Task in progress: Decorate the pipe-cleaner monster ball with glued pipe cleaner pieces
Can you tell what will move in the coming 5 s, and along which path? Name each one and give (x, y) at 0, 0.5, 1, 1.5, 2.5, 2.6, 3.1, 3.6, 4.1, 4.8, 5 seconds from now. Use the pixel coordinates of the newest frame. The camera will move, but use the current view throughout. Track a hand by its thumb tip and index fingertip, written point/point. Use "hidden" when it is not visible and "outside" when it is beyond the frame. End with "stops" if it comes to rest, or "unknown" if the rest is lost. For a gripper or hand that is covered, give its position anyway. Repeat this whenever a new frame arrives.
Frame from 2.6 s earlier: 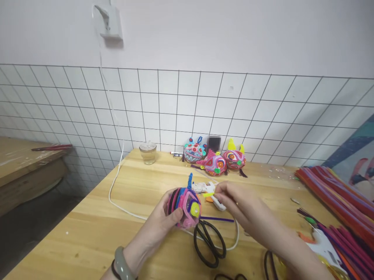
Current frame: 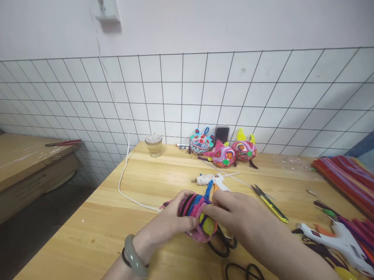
multicolored pipe-cleaner monster ball with blue horns: (197, 215) (195, 210) (193, 206) (193, 205) (193, 204) stops
short yellow pipe cleaner piece: (202, 217) (200, 205) (197, 203) (197, 202) (196, 201) (196, 201) (196, 200) (196, 198) stops
left hand: (204, 222)/(200, 199) (199, 214)/(197, 194) (195, 209)/(194, 189) (195, 208)/(192, 187) (194, 208)/(191, 186) (195, 207)/(192, 185) (195, 207)/(193, 186) (194, 205)/(191, 185) (190, 198)/(191, 186) (191, 202)/(190, 186) (193, 205)/(191, 185)
right hand: (217, 214)/(211, 220) (214, 205)/(207, 210) (213, 207)/(201, 208) (211, 207)/(201, 207) (209, 210)/(201, 209) (210, 209)/(202, 208) (209, 209)/(200, 208) (209, 202)/(199, 201) (209, 206)/(200, 205) (208, 204)/(197, 200) (210, 205)/(198, 198)

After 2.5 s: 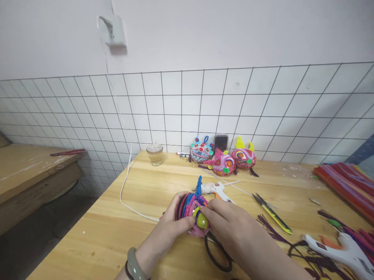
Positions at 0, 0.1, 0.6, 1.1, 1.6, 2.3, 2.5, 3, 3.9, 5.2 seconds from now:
left hand: (194, 217)/(191, 195) (195, 217)/(192, 195) (195, 216)/(193, 195) (194, 214)/(191, 194) (189, 207)/(191, 195) (191, 212)/(190, 195) (193, 215)/(191, 194) (195, 214)/(193, 194) (195, 212)/(192, 194) (191, 210)/(189, 193)
right hand: (209, 220)/(202, 218) (210, 219)/(202, 218) (208, 218)/(200, 217) (209, 211)/(199, 210) (209, 215)/(200, 215) (208, 214)/(197, 210) (210, 214)/(198, 208) (210, 213)/(199, 207) (212, 214)/(197, 206) (206, 213)/(195, 210)

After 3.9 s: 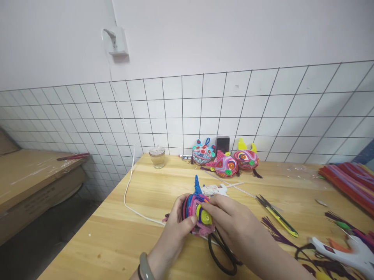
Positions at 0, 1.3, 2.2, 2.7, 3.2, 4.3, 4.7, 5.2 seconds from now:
multicolored pipe-cleaner monster ball with blue horns: (197, 213) (196, 213) (194, 213) (176, 196) (159, 187) (166, 191) (172, 197) (176, 201)
large black scissors: (219, 250) (219, 250) (219, 250) (219, 250) (213, 234) (200, 225) (198, 219) (199, 214)
short yellow pipe cleaner piece: (199, 208) (197, 209) (196, 208) (175, 187) (157, 178) (170, 185) (179, 191) (183, 194)
left hand: (197, 214)/(194, 196) (193, 212)/(191, 195) (194, 206)/(190, 193) (171, 189)/(172, 183) (154, 181)/(157, 178) (162, 187)/(157, 177) (174, 191)/(168, 181) (177, 194)/(173, 183)
right hand: (214, 215)/(200, 208) (209, 214)/(197, 212) (209, 211)/(196, 206) (239, 209)/(238, 222) (230, 241)/(214, 230) (203, 233)/(197, 207) (205, 223)/(197, 205) (212, 212)/(200, 202)

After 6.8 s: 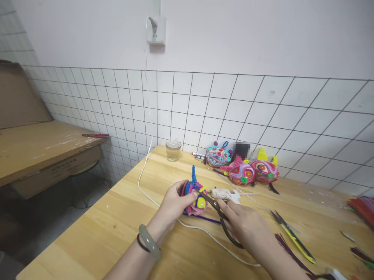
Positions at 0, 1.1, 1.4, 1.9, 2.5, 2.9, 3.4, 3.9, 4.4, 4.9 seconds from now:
multicolored pipe-cleaner monster ball with blue horns: (194, 198) (194, 200) (194, 201) (189, 190) (208, 207) (214, 207) (213, 205) stops
large black scissors: (221, 215) (222, 222) (220, 224) (232, 234) (233, 250) stops
short yellow pipe cleaner piece: (201, 191) (203, 194) (203, 193) (189, 183) (209, 202) (215, 203) stops
left hand: (200, 192)/(198, 185) (200, 195)/(197, 188) (200, 195)/(197, 189) (190, 182)/(189, 180) (209, 198)/(205, 187) (214, 207)/(212, 187) (214, 208)/(209, 185) (211, 206)/(209, 184) (213, 210)/(207, 183) (212, 208)/(205, 183)
right hand: (226, 214)/(217, 203) (225, 219)/(216, 213) (224, 219)/(215, 213) (238, 235)/(232, 237) (220, 219)/(215, 201) (222, 217)/(218, 201) (224, 215)/(219, 205) (227, 215)/(221, 203) (225, 215)/(217, 203) (223, 213)/(215, 200)

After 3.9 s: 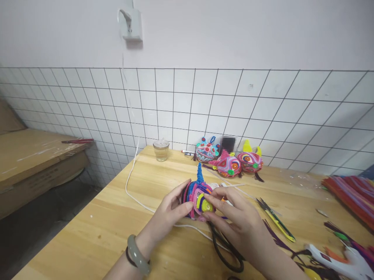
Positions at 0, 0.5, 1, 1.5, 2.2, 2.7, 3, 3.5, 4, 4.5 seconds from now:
short yellow pipe cleaner piece: (199, 199) (197, 200) (198, 199) (202, 204) (204, 207) (196, 192) (194, 193) (199, 198) (200, 199) (197, 203)
left hand: (194, 203)/(193, 181) (196, 207)/(192, 180) (196, 205)/(191, 180) (198, 212)/(193, 182) (201, 213)/(197, 185) (194, 198)/(197, 188) (198, 202)/(197, 186) (198, 205)/(194, 184) (201, 207)/(194, 183) (194, 203)/(193, 183)
right hand: (209, 210)/(203, 199) (208, 211)/(200, 199) (207, 209)/(199, 196) (212, 200)/(211, 203) (210, 201)/(212, 202) (217, 190)/(210, 189) (207, 208)/(201, 188) (210, 210)/(202, 195) (209, 210)/(203, 199) (207, 211)/(201, 205)

